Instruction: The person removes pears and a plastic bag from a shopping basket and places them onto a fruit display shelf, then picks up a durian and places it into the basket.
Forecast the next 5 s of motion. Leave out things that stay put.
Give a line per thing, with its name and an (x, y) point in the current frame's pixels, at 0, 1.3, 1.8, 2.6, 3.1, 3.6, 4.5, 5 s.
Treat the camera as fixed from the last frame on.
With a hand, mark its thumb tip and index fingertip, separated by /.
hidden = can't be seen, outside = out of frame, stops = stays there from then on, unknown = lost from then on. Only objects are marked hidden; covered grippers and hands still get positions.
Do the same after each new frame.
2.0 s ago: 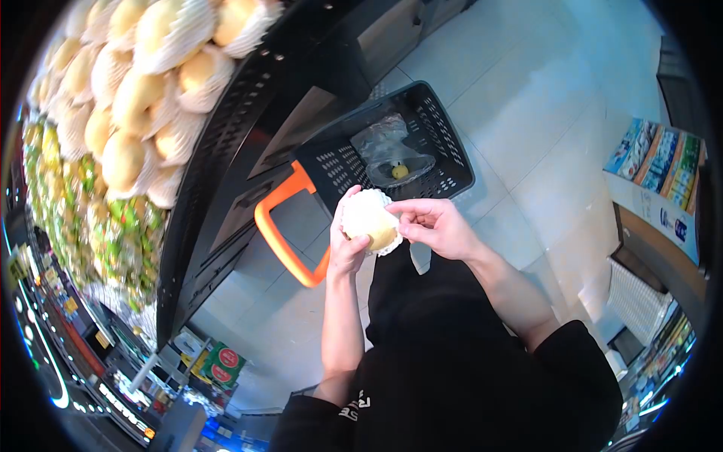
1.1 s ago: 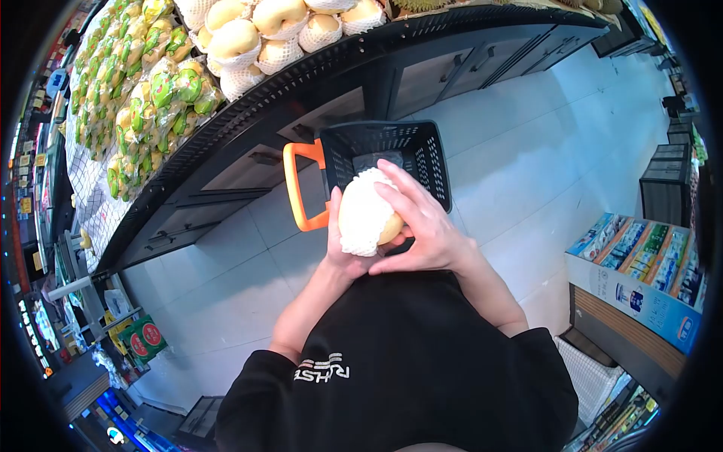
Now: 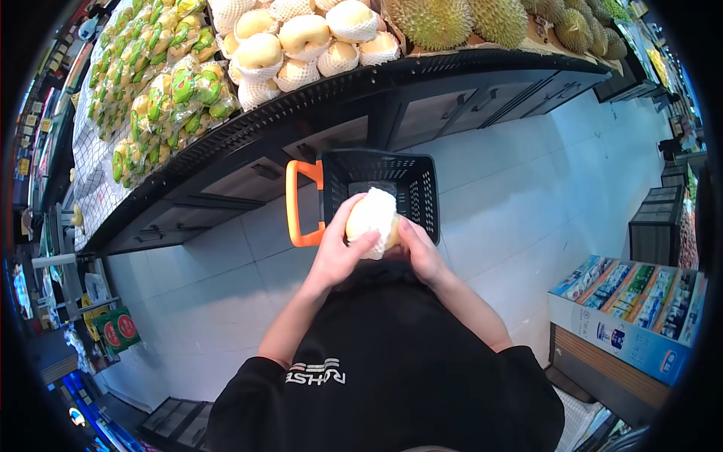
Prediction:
yellow pear in white foam net: (374, 224) (382, 222) (410, 213) (427, 202) (319, 183) (221, 167) outside outside
black shopping basket with orange handle: (378, 190) (378, 190) (393, 192) (433, 187) (446, 187) stops
left hand: (373, 232)/(365, 195) (298, 207)/(279, 198) (329, 204)/(325, 204) (395, 204)/(380, 198) (291, 201)/(319, 173) (226, 191)/(223, 149) (240, 4)/outside outside
right hand: (401, 218)/(376, 215) (382, 235)/(379, 196) (409, 225)/(407, 192) (428, 209)/(421, 186) (307, 201)/(328, 161) (224, 191)/(226, 136) outside outside

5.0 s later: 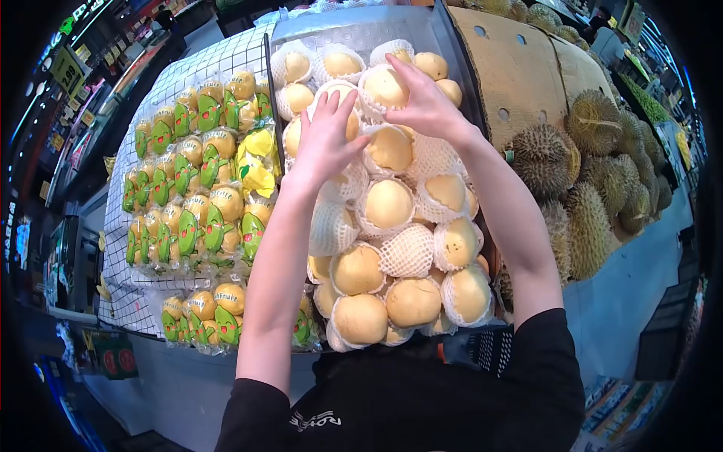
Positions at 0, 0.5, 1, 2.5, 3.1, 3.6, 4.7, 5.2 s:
yellow pear in white foam net: (385, 90) (372, 102) (371, 102) hidden hidden hidden hidden hidden
black shopping basket with orange handle: (486, 350) (486, 350) (486, 350) (474, 364) (464, 360) (431, 363) (423, 367) (420, 360)
left hand: (366, 141)/(353, 90) (356, 130)/(338, 101) (357, 129)/(334, 99) (335, 415)/(345, 401) (337, 420)/(343, 405) (390, 422)/(382, 401) (378, 413)/(372, 397) (433, 393)/(435, 388)
right hand: (389, 113)/(389, 57) (377, 124)/(371, 72) (367, 120)/(368, 75) (434, 409)/(447, 406) (416, 414)/(424, 411) (377, 430)/(392, 413) (434, 414)/(434, 411) (440, 382)/(438, 383)

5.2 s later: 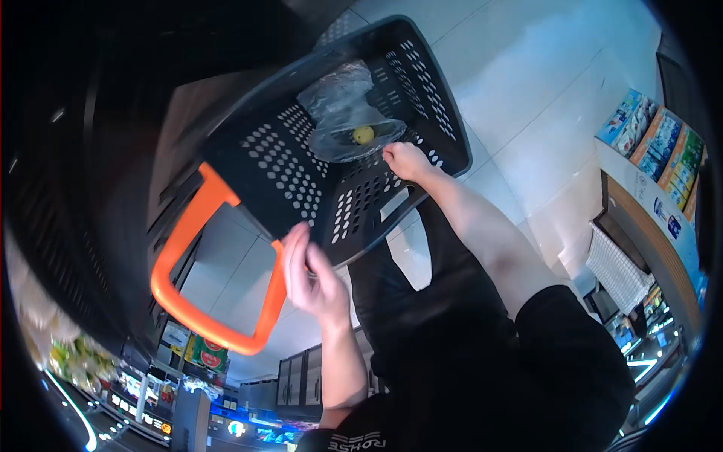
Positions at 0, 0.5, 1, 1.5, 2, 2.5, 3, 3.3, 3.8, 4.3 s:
yellow pear: (363, 134) (361, 134) (360, 133) (359, 133) (361, 133) (382, 161) (412, 314) (384, 450) outside outside
white foam net sleeve: hidden hidden hidden hidden hidden (351, 148) (328, 285) (308, 428) outside outside
left hand: (310, 241)/(307, 226) (351, 128)/(348, 118) (356, 124)/(353, 116) (348, 126)/(346, 122) (356, 127)/(355, 124) (336, 142)/(336, 160) (298, 279)/(303, 284) (326, 444)/(330, 420) outside/(258, 451) outside
right hand: (384, 155)/(385, 155) (360, 132)/(358, 131) (357, 126)/(356, 122) (359, 142)/(363, 128) (354, 141)/(357, 135) (381, 142)/(370, 147) (441, 307)/(380, 259) outside/(328, 427) outside outside

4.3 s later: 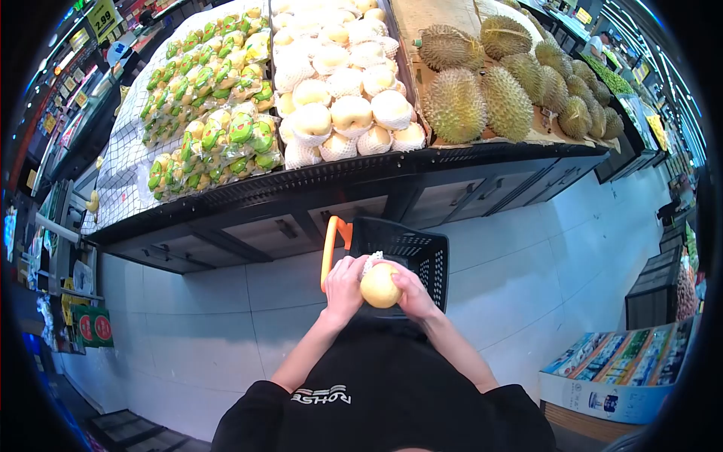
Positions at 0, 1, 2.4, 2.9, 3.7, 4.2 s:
yellow pear: (381, 285) (398, 284) (417, 292) (431, 284) (443, 282) (459, 279)
white foam net sleeve: (372, 262) (360, 278) (395, 275) (419, 273) (433, 274) (450, 276)
left hand: (369, 274)/(366, 260) (362, 281)/(356, 278) (398, 273)/(396, 273) (415, 290)/(406, 274) (421, 294)/(419, 291) (446, 309)/(448, 304)
right hand: (394, 274)/(376, 262) (424, 274)/(395, 267) (422, 281)/(414, 270) (442, 274)/(436, 264) (460, 272)/(446, 265) (474, 277)/(469, 264)

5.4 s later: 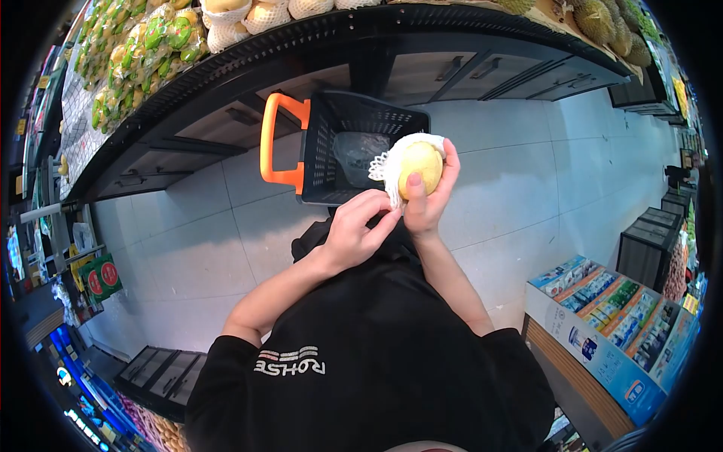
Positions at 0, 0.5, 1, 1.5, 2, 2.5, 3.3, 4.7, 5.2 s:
yellow pear: (416, 167) (390, 182) (367, 179) (360, 178) (325, 177) (296, 209) (289, 188) (184, 181) (129, 173)
white foam net sleeve: (394, 165) (367, 174) (352, 160) (342, 171) (311, 177) (284, 207) (279, 187) (184, 182) (129, 174)
left hand: (395, 210)/(391, 206) (343, 167)/(351, 166) (347, 175)/(342, 172) (317, 162)/(319, 155) (291, 155)/(330, 148) (280, 186)/(302, 182) (254, 180)/(287, 170) (174, 196)/(188, 162) (127, 193)/(131, 147)
right hand: (416, 173)/(447, 141) (382, 197)/(403, 142) (352, 199)/(370, 139) (351, 178)/(356, 141) (306, 186)/(324, 144) (302, 230)/(280, 175) (280, 215)/(292, 157) (189, 203)/(193, 156) (126, 196)/(133, 153)

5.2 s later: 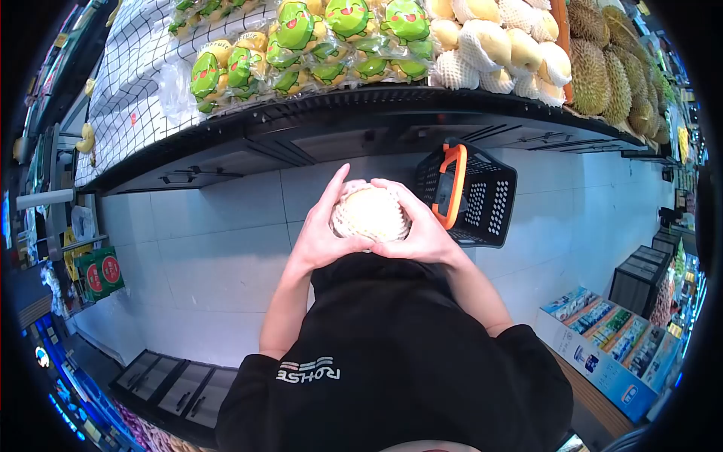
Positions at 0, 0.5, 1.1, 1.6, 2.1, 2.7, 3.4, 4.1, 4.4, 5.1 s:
yellow pear: (371, 215) (375, 175) (471, 150) (504, 139) (504, 88) outside outside outside outside hidden
white foam net sleeve: (368, 216) (373, 176) (469, 149) (498, 135) (492, 78) outside outside outside outside hidden
left hand: (374, 246)/(350, 169) (366, 205)/(343, 144) (473, 171)/(451, 127) (504, 156)/(480, 126) (499, 96)/(483, 69) (512, 10)/outside outside outside outside unknown
right hand: (375, 252)/(373, 185) (379, 210)/(385, 142) (476, 174)/(484, 118) (512, 161)/(516, 118) (504, 112)/(516, 61) (537, 8)/outside outside stops

